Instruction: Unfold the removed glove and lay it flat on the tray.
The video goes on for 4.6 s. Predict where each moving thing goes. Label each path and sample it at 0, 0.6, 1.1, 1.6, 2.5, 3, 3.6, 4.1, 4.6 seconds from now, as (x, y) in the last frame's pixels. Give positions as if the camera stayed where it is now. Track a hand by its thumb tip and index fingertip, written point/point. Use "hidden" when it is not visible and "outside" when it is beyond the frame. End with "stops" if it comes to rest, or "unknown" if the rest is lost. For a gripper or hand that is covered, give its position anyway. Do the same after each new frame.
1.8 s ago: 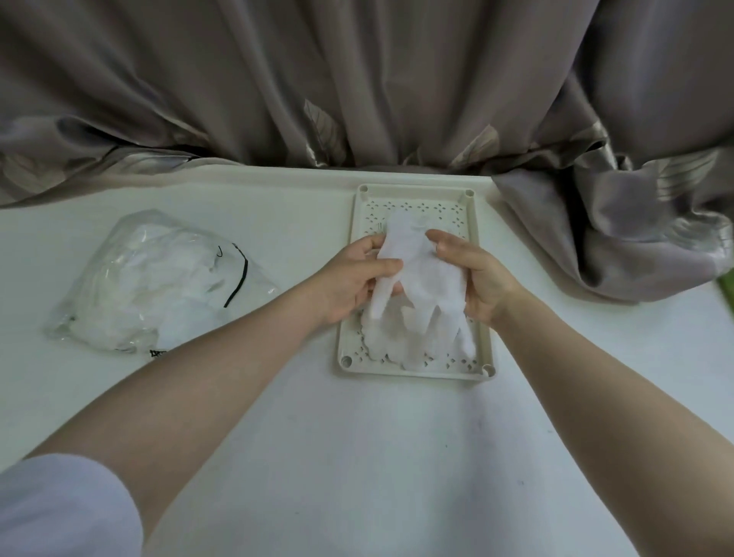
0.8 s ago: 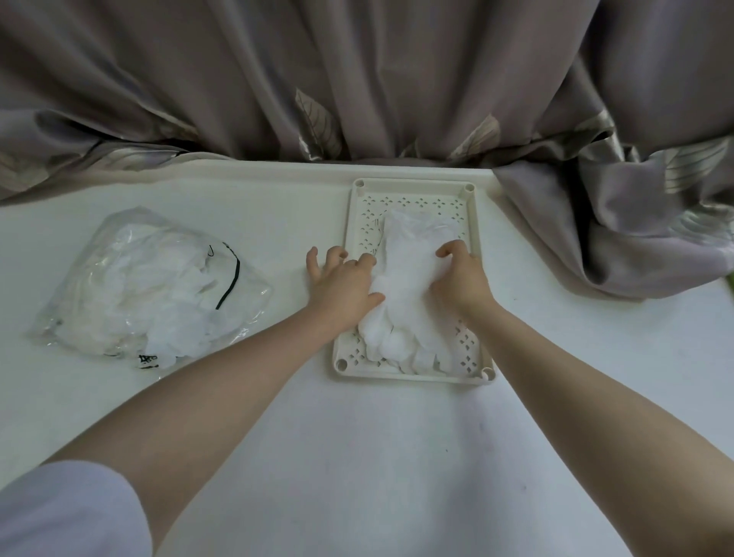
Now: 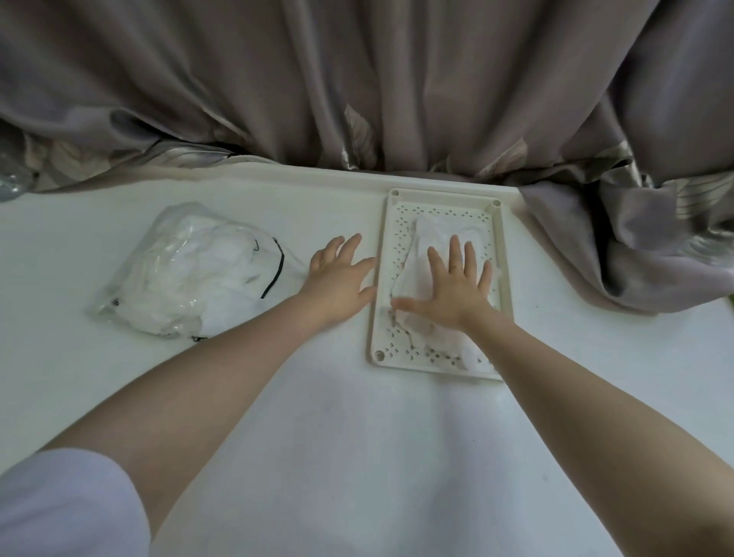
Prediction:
white glove: hidden hidden (245, 300) (252, 280) (227, 241) (306, 306) (392, 301) (418, 316) (461, 296)
left hand: (373, 283)/(374, 255) (201, 280)/(226, 259) (231, 295)/(218, 297) (201, 279)/(202, 284) (260, 267)/(249, 236) (322, 240)/(295, 258) (389, 229)/(410, 242) (399, 230)/(423, 240) (430, 263)/(444, 253)
right hand: (390, 301)/(430, 245) (250, 312)/(260, 297) (255, 280)/(249, 285) (289, 239)/(281, 250) (237, 215)/(218, 223) (345, 276)/(355, 264) (453, 270)/(449, 273) (459, 289)/(428, 267) (483, 248)/(462, 246)

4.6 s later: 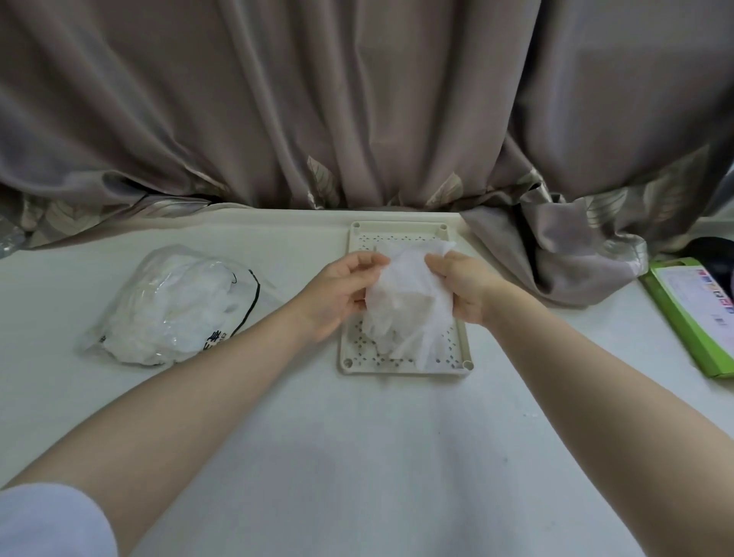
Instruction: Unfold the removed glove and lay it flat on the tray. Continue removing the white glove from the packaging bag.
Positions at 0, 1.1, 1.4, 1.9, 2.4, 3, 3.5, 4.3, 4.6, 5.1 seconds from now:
white glove: (409, 299) (406, 282) (406, 294) (412, 280) (407, 290) (403, 296) (405, 299) (398, 305) stops
left hand: (378, 271)/(388, 261) (383, 255)/(384, 231) (374, 270)/(367, 254) (409, 279)/(416, 293) (393, 313)/(388, 312) (396, 340)/(393, 280) (357, 290)/(357, 271) (255, 308)/(273, 301) (174, 304)/(193, 271) (175, 299)/(177, 250)
right hand: (424, 259)/(410, 259) (417, 266)/(422, 228) (417, 280)/(438, 272) (422, 282)/(430, 281) (437, 308)/(436, 294) (393, 348)/(410, 279) (442, 295)/(441, 280) (318, 289)/(311, 285) (246, 302)/(236, 297) (190, 300)/(195, 296)

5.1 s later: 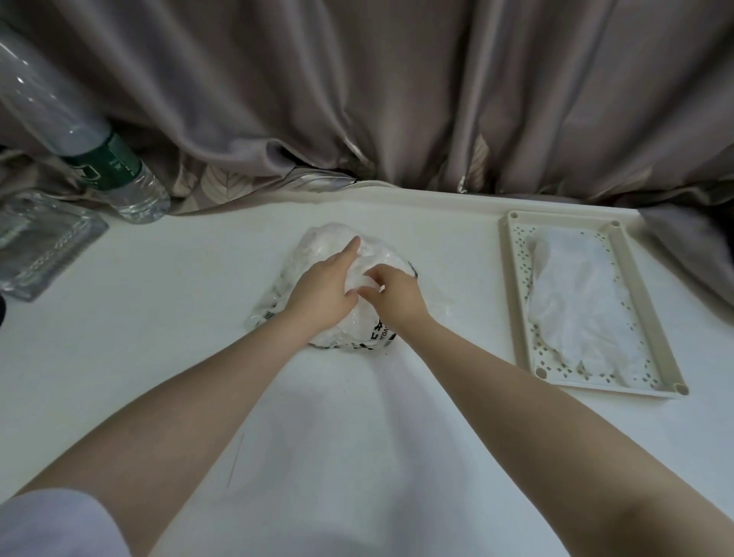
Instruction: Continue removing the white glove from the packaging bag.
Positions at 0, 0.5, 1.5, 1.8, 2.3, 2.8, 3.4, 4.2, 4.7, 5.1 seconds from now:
white glove: hidden (384, 283) (567, 323) (639, 367) (713, 366) (670, 335) (617, 299) (598, 298) (607, 306) (595, 304)
left hand: (353, 285)/(356, 233) (368, 288)/(366, 274) (527, 288)/(530, 313) (601, 281)/(607, 304) (685, 274)/(638, 296) (606, 249)/(627, 269) (583, 279)/(586, 251) (561, 296)/(544, 267) (574, 302)/(573, 258) (551, 328)/(524, 293)
right hand: (364, 287)/(364, 282) (406, 265)/(397, 277) (608, 262)/(606, 271) (628, 263)/(604, 254) (640, 296)/(659, 316) (651, 274)/(625, 290) (613, 277)/(600, 251) (592, 299)/(605, 292) (607, 303)/(611, 282) (575, 358)/(589, 300)

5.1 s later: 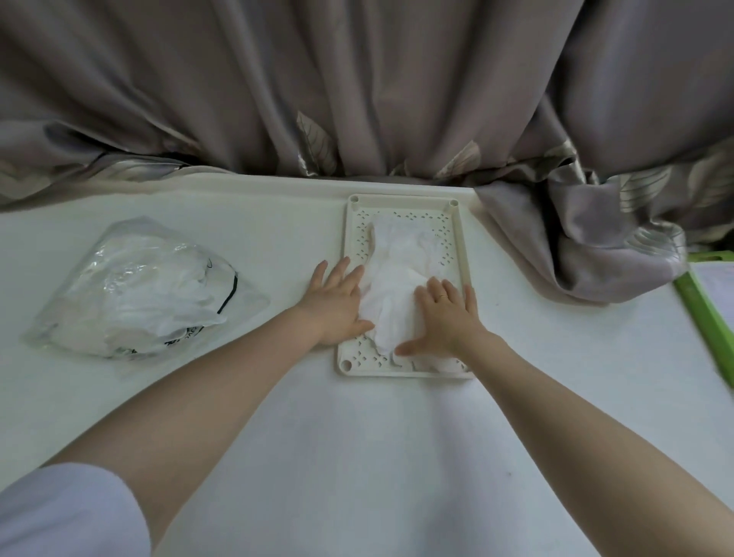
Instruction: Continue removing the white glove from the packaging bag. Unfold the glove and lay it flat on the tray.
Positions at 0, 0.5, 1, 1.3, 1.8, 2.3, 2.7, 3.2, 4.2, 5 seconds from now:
white glove: (401, 289) (383, 286) (383, 286) (383, 286) (383, 286) (383, 286) (383, 286) (383, 286) hidden hidden
white glove: hidden hidden (157, 310) (153, 305) (234, 288) (326, 304) (406, 300) (460, 340) (413, 290) (403, 278)
left hand: (371, 316)/(357, 280) (183, 289)/(209, 285) (155, 321)/(162, 287) (160, 315)/(161, 297) (229, 325)/(223, 234) (308, 248)/(326, 273) (375, 249)/(371, 276) (455, 251)/(475, 266) (398, 277)/(405, 251) (397, 272)/(384, 254)
right hand: (393, 344)/(419, 283) (241, 293)/(237, 291) (174, 310)/(183, 307) (161, 277)/(167, 284) (231, 245)/(234, 234) (369, 296)/(340, 268) (445, 241)/(439, 280) (463, 260)/(444, 293) (427, 232)/(417, 248) (408, 277)/(435, 251)

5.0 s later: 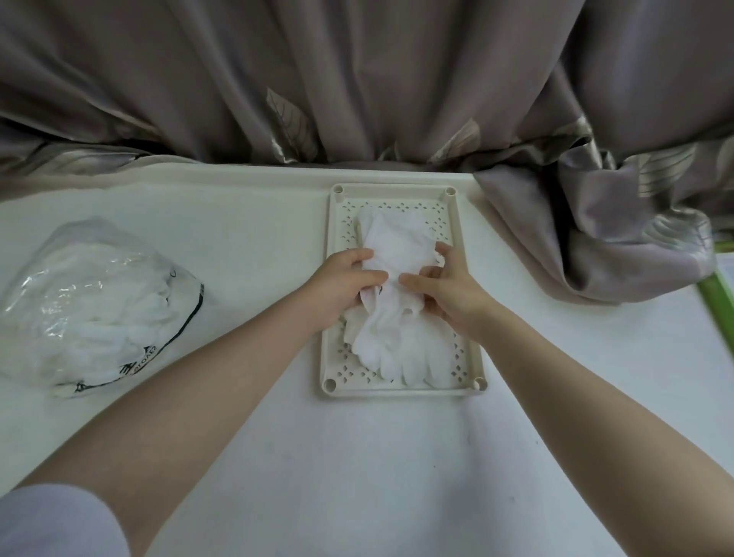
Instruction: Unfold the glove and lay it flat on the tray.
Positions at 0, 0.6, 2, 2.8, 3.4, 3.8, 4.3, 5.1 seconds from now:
white glove: (393, 281) (401, 294) (379, 298) (379, 298) (379, 298) (379, 298) (379, 298) hidden
white glove: hidden hidden hidden (128, 310) (120, 317) (248, 337) (394, 361) (441, 348)
left hand: (385, 275)/(372, 253) (374, 292)/(378, 264) (99, 302)/(123, 294) (127, 321)/(144, 295) (117, 319)/(129, 306) (228, 322)/(247, 313) (348, 341)/(345, 358) (431, 271)/(432, 286)
right hand: (398, 280)/(429, 248) (421, 266)/(416, 255) (183, 305)/(180, 303) (148, 299)/(143, 313) (202, 259)/(189, 271) (304, 259)/(305, 273) (483, 289)/(490, 300) (455, 307)/(427, 297)

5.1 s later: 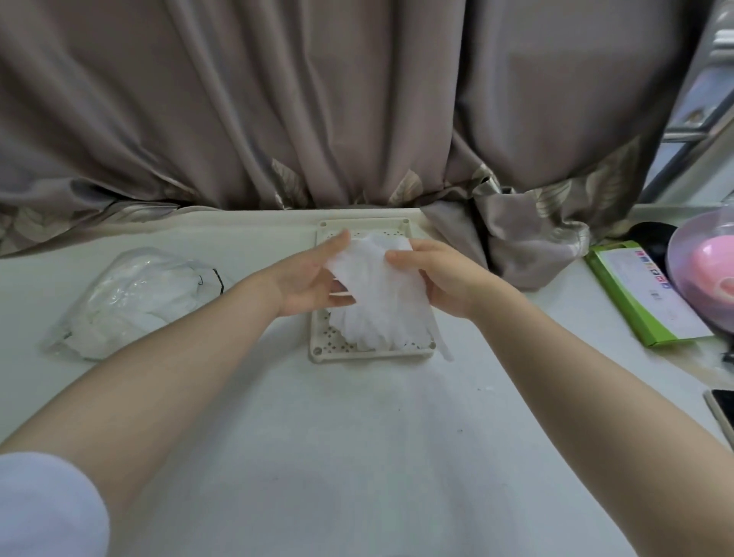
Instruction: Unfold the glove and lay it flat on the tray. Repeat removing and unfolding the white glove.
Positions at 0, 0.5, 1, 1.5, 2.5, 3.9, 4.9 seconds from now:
white glove: (382, 287) (389, 292) (369, 288) (359, 289) (366, 285) (362, 285) (341, 289)
left hand: (364, 228)/(378, 256) (361, 252)/(351, 249) (377, 233)/(399, 248) (359, 259)/(374, 267) (349, 251)/(338, 243) (343, 261)/(333, 233) (159, 290)/(175, 276)
right hand: (385, 256)/(372, 258) (395, 259)/(384, 264) (364, 265)/(350, 254) (369, 259)/(362, 272) (381, 244)/(392, 218) (355, 345)/(370, 273) (196, 300)/(195, 284)

